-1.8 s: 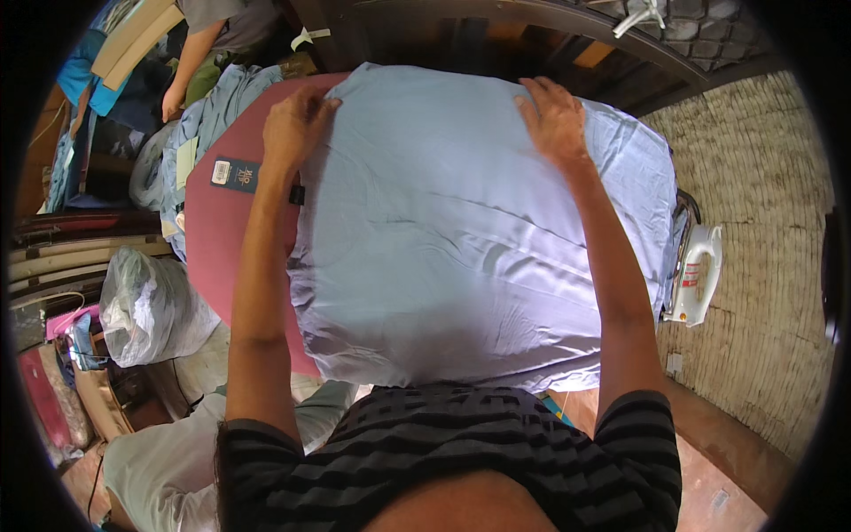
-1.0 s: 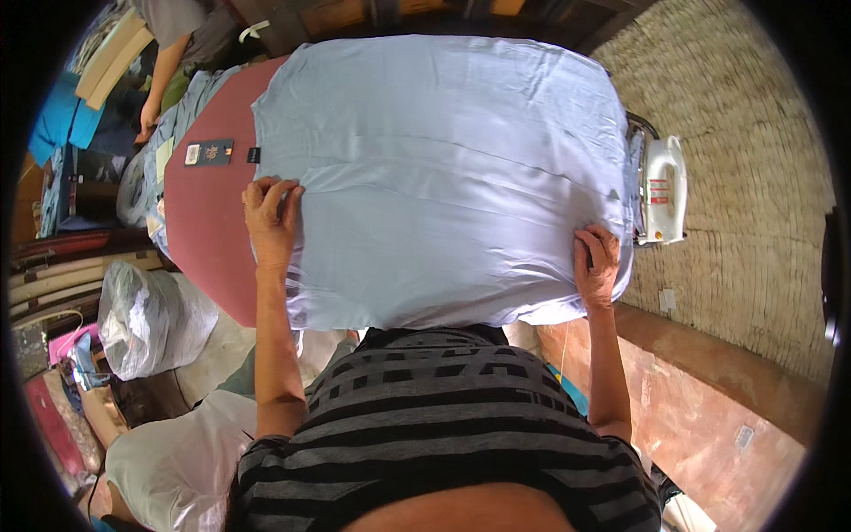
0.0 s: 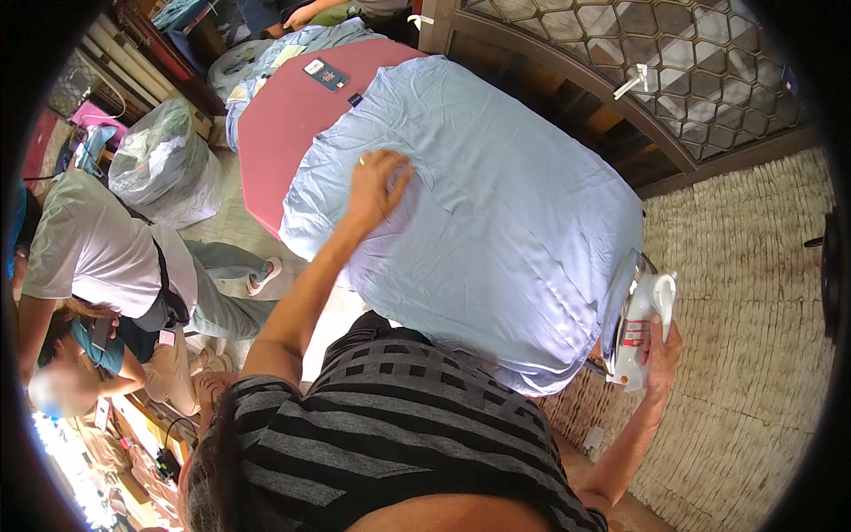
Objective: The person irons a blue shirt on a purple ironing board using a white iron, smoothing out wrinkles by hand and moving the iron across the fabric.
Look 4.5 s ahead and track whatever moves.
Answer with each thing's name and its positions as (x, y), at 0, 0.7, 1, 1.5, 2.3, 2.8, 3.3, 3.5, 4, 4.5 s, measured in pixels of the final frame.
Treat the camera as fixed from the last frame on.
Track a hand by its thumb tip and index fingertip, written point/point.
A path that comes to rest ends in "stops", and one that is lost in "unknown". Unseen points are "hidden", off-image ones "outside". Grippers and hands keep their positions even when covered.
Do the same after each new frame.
white clothes iron: (642, 330) (527, 218) (494, 180) (462, 138) (520, 234) (519, 235) (475, 216) (493, 229) (482, 229) (501, 180)
light blue shirt: (472, 219) (448, 207) stops
left hand: (407, 174)/(406, 160) (407, 124)/(395, 126) (406, 120)/(396, 125) (392, 133)/(384, 126) (378, 138)/(368, 140) (386, 132)/(381, 134) (387, 129)/(382, 129) (387, 130)/(382, 130) (389, 133)/(385, 131) (394, 157)/(399, 140)
right hand: (653, 315)/(648, 320) (531, 221)/(557, 219) (502, 181)/(530, 177) (462, 130)/(492, 127) (523, 222)/(545, 223) (530, 226)/(542, 226) (484, 216)/(502, 214) (504, 234)/(517, 228) (496, 229)/(512, 227) (505, 164)/(524, 174)

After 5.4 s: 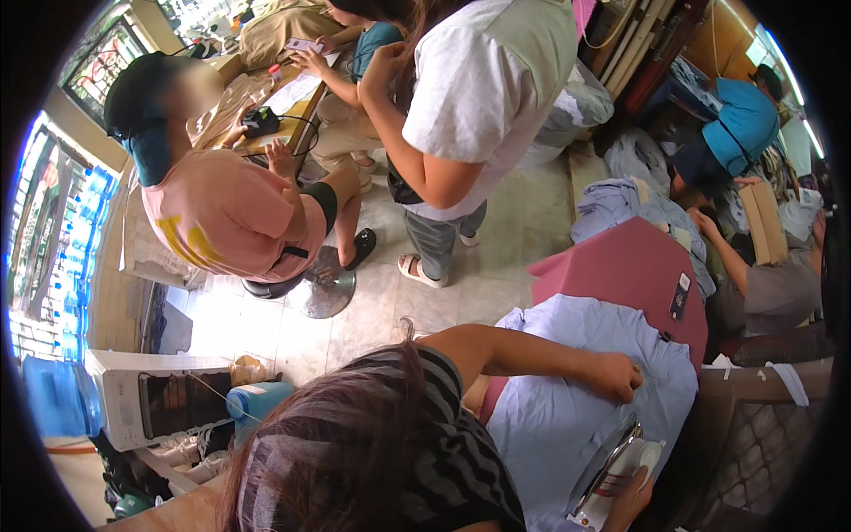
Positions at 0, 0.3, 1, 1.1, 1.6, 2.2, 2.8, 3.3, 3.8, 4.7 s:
white clothes iron: (617, 479) (615, 469) (610, 467) (613, 460) (605, 453) (607, 452) (615, 434) (613, 430) outside outside
left hand: (617, 402)/(618, 396) (609, 388)/(616, 386) (614, 389)/(622, 386) (615, 388)/(624, 385) (637, 375)/(640, 362) (642, 374)/(643, 364) (640, 372)/(643, 363) (640, 373)/(643, 364) (584, 421)/(612, 424) (562, 438)/(590, 443)
right hand: (644, 468)/(642, 470) (639, 466)/(632, 471) (626, 467)/(617, 480) (626, 461)/(618, 474) (616, 460)/(608, 469) (614, 457)/(608, 465) (623, 436)/(615, 445) (618, 438)/(607, 451) (586, 531)/outside outside

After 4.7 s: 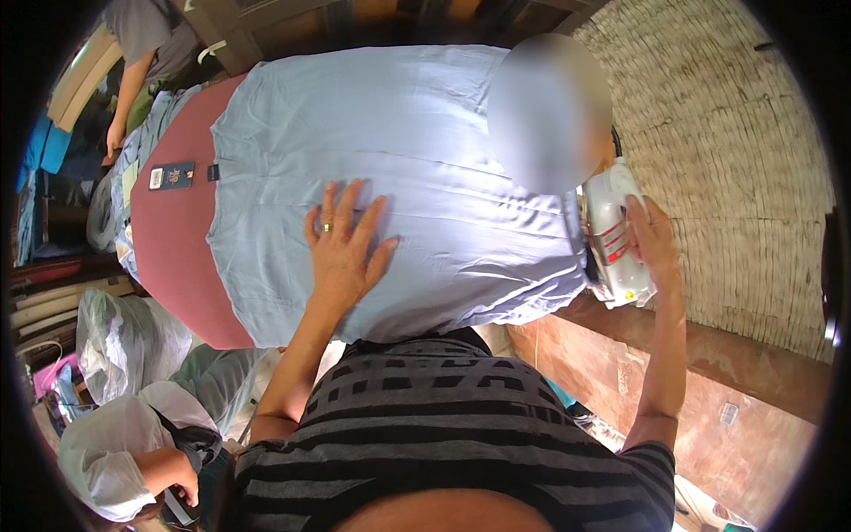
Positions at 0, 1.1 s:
white clothes iron: (614, 237) (618, 183)
left hand: (391, 242)/(382, 203) (466, 223)/(465, 195)
right hand: (626, 198)/(620, 208) (630, 156)/(639, 149)

